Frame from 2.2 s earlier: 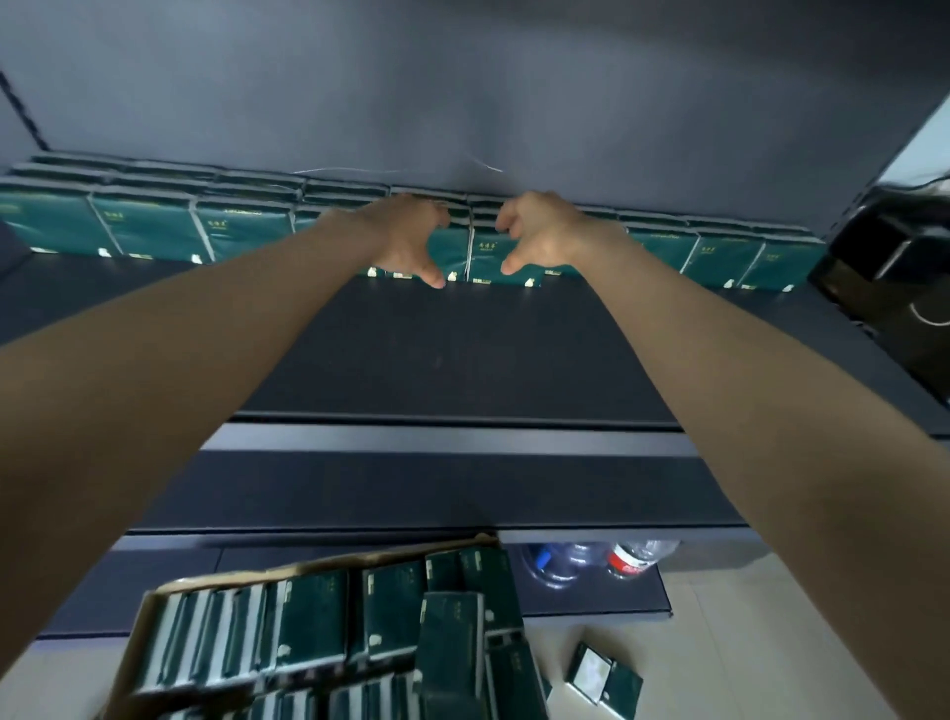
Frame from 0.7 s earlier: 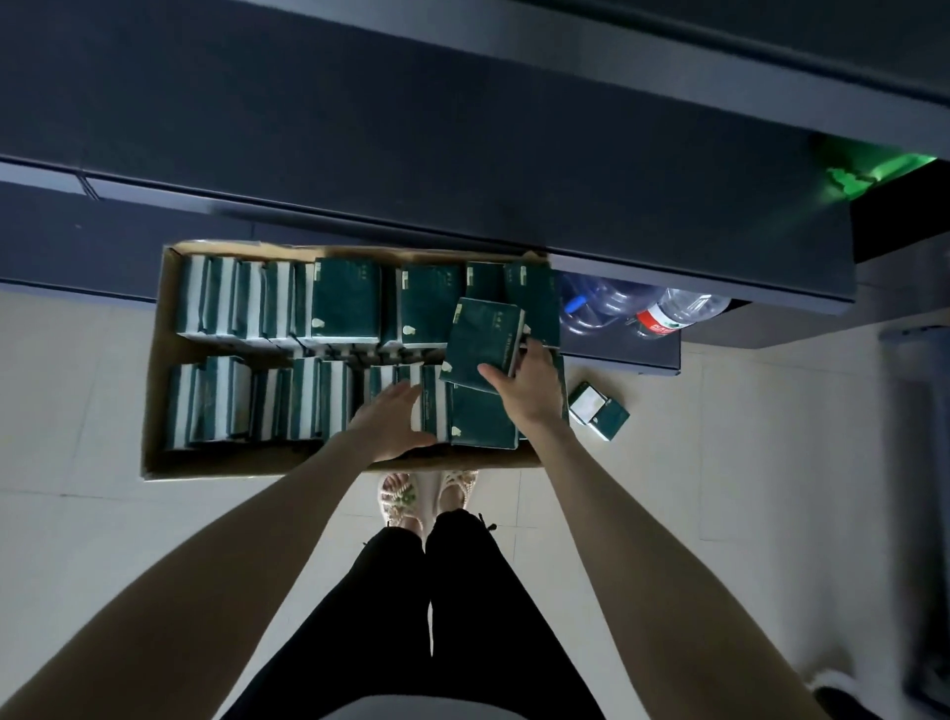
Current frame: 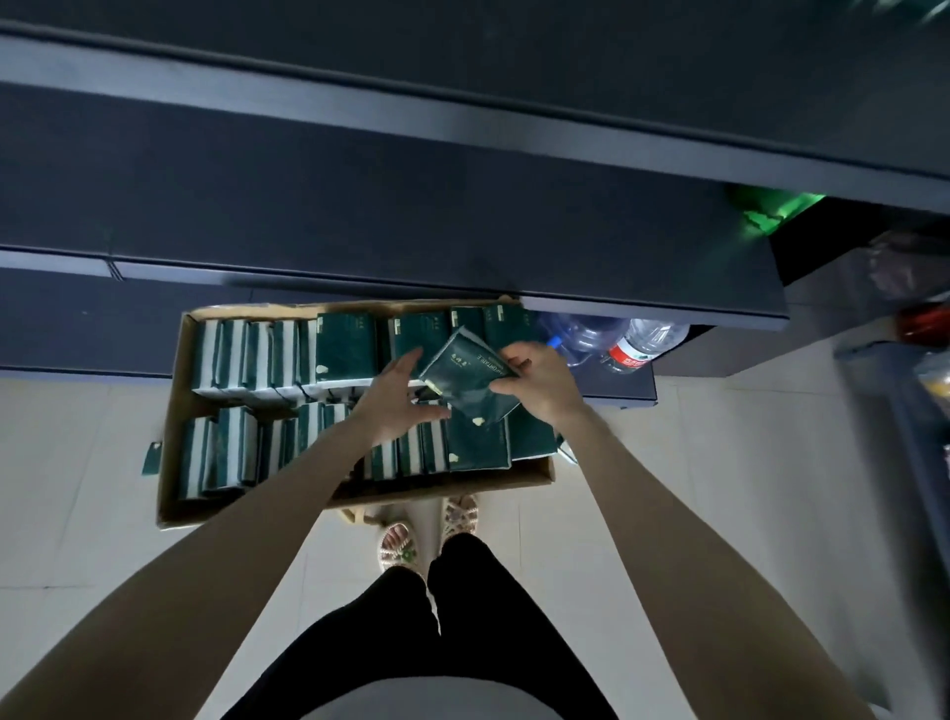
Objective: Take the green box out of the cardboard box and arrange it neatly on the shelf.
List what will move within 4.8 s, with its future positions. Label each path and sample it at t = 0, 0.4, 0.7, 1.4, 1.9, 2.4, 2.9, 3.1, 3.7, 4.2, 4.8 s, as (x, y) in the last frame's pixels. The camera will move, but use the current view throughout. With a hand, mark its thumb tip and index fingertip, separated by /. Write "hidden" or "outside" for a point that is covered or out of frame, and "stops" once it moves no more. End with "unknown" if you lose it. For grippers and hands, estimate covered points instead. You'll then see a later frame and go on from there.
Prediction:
green tissue pack: (468, 373) (544, 239) (675, 45) outside outside outside stops
green tissue pack: (478, 441) (478, 441) (478, 441) (478, 441) (478, 441) (478, 441) (478, 441) (478, 441) (478, 441) (476, 424) (483, 392)
left hand: (449, 411)/(419, 346) (513, 262)/(504, 227) (641, 81)/(620, 38) outside outside outside outside (516, 125)/(514, 18) (450, 421)/(444, 362) (431, 468)/(417, 420) (459, 430)/(444, 369)
right hand: (489, 390)/(493, 365) (560, 245)/(558, 191) (692, 35)/outside outside outside outside outside (607, 127)/(604, 40) (500, 412)/(504, 365) (482, 436)/(514, 408) (500, 412)/(509, 388)

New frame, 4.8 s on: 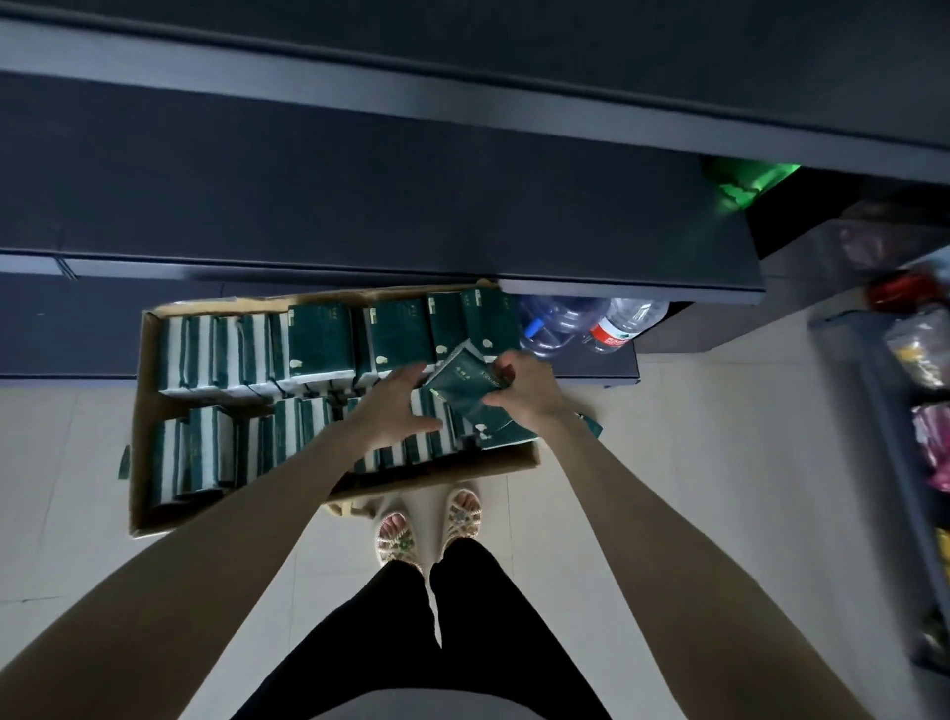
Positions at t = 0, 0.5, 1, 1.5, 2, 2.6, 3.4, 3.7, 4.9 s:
green tissue pack: (465, 380) (636, 150) outside outside outside outside stops
left hand: (442, 420)/(424, 358) (588, 184)/(580, 133) outside outside outside outside (415, 179)/(411, 89) (383, 336)/(381, 272) (392, 458)/(381, 409)
right hand: (482, 400)/(491, 375) (648, 159)/(650, 99) outside outside outside outside (514, 181)/(505, 103) (464, 340)/(455, 287) (428, 423)/(442, 411)

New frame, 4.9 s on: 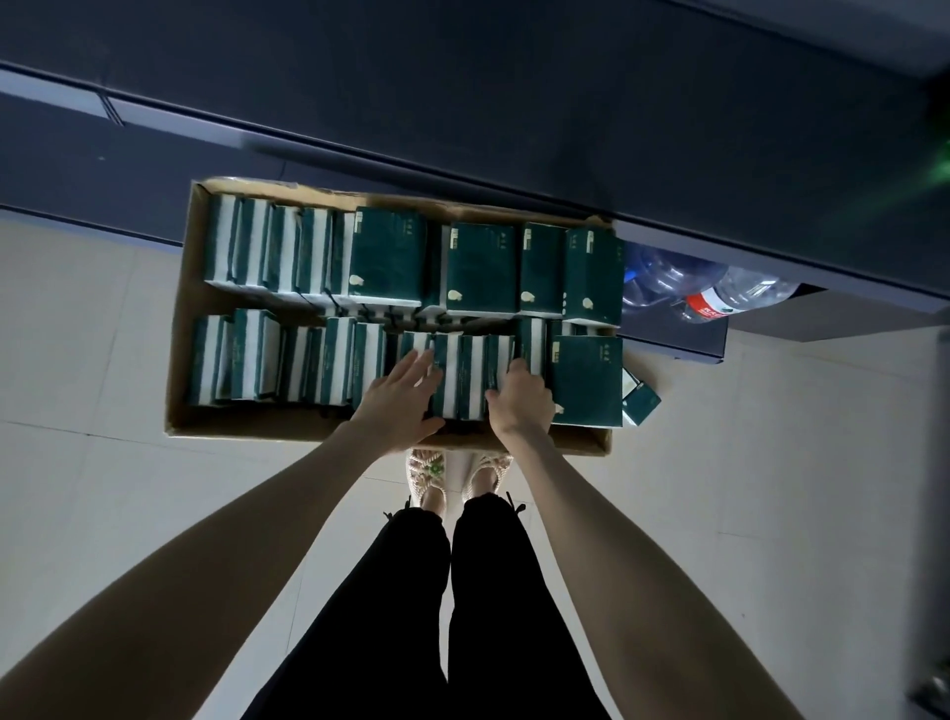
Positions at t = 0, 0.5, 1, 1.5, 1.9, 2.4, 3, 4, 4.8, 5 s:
green tissue pack: (500, 371) (526, 350) (876, 189) outside outside outside outside stops
left hand: (443, 416)/(440, 357) (496, 379)/(489, 300) (804, 186)/(810, 112) outside outside outside outside (750, 4)/outside (439, 400)/(439, 341) (441, 405)/(443, 351)
right hand: (491, 385)/(509, 374) (549, 375)/(553, 335) outside outside outside outside outside (923, 5)/outside (493, 395)/(508, 346) (477, 389)/(505, 358)

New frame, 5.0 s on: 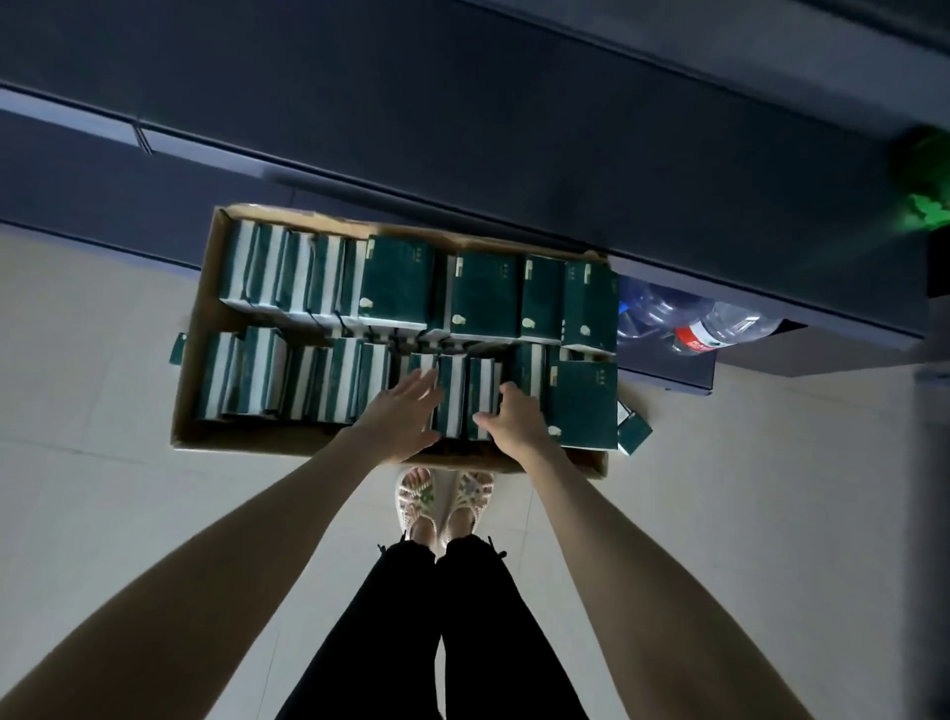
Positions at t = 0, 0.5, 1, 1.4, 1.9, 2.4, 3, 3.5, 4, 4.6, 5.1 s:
green tissue pack: (481, 396) (477, 397) (676, 287) outside outside outside outside outside outside outside outside
left hand: (441, 427)/(444, 374) (430, 426)/(433, 374) (631, 298)/(657, 196) outside outside outside outside outside outside outside outside
right hand: (476, 411)/(502, 383) (483, 410)/(495, 418) (767, 292)/(738, 287) outside outside outside outside outside outside outside outside

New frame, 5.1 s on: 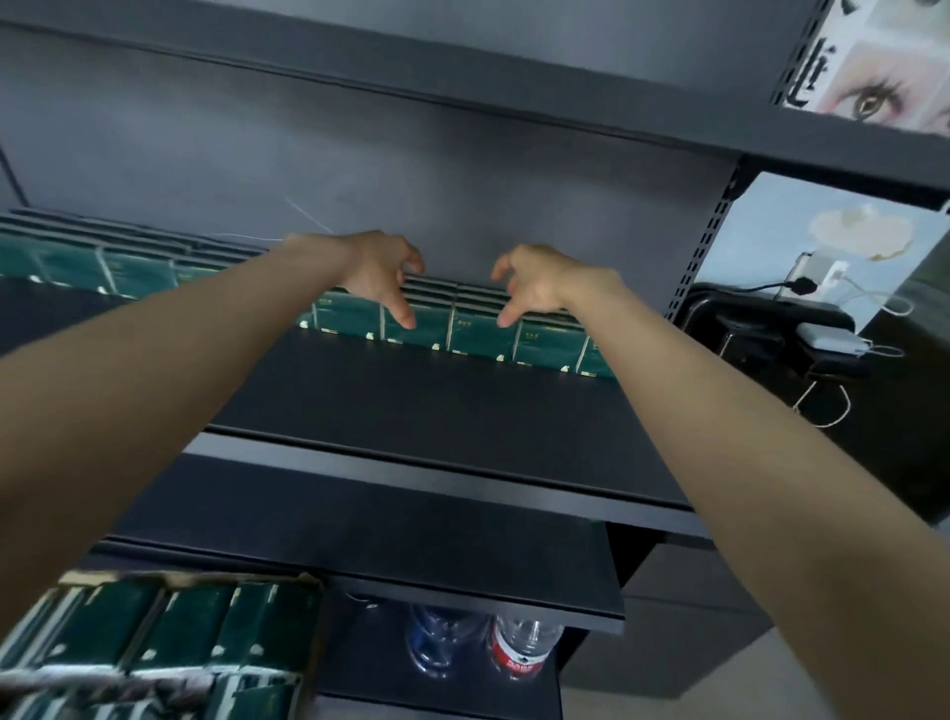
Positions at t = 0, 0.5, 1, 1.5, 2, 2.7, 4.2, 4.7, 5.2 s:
green tissue pack: (104, 624) (104, 624) (104, 624) (104, 624) (107, 628) outside outside outside outside
left hand: (417, 325)/(418, 269) outside/(21, 429) outside outside outside/(8, 608) outside outside outside/(3, 214) outside
right hand: (499, 324)/(494, 276) (83, 499)/(123, 420) outside outside/(60, 600) (54, 636)/(146, 607) outside/(5, 556) (35, 269)/(50, 209) (70, 267)/(71, 214) (34, 250)/(52, 208)

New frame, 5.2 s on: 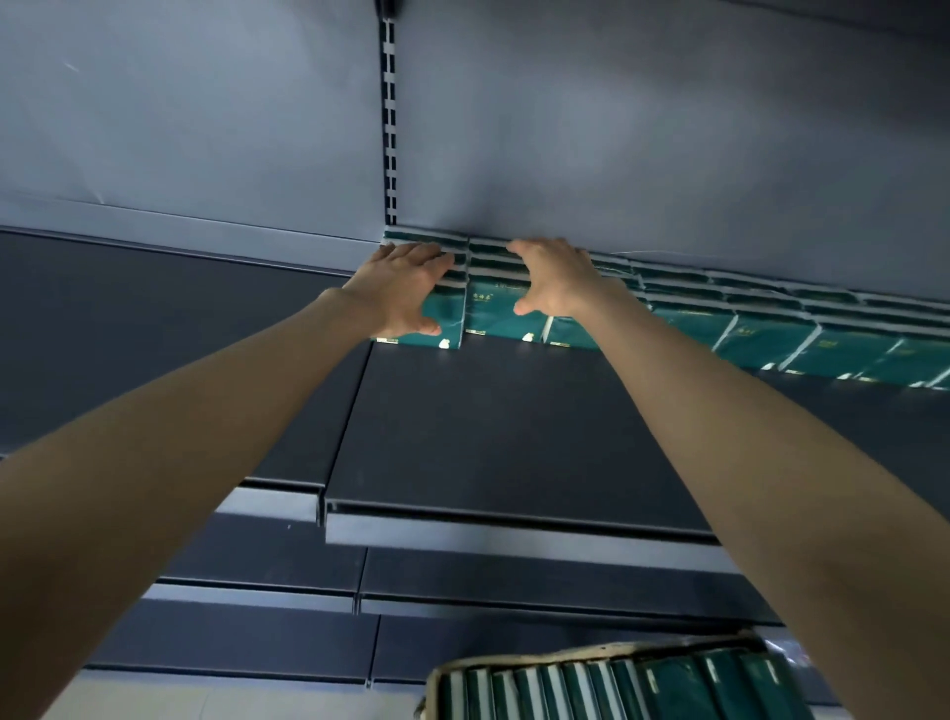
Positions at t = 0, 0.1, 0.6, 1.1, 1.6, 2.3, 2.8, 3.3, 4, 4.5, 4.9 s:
green tissue pack: outside outside outside outside outside outside outside (614, 514) (514, 325) stops
left hand: (439, 326)/(450, 245) (452, 328)/(462, 252) (585, 597)/(567, 482) outside outside outside outside/(542, 705) (586, 547)/(561, 494) (441, 337)/(449, 241) stops
right hand: (519, 307)/(512, 244) (530, 312)/(522, 255) (685, 585)/(644, 485) outside outside outside outside (616, 536)/(609, 471) (509, 322)/(510, 277) (504, 336)/(511, 246) (501, 332)/(501, 249)

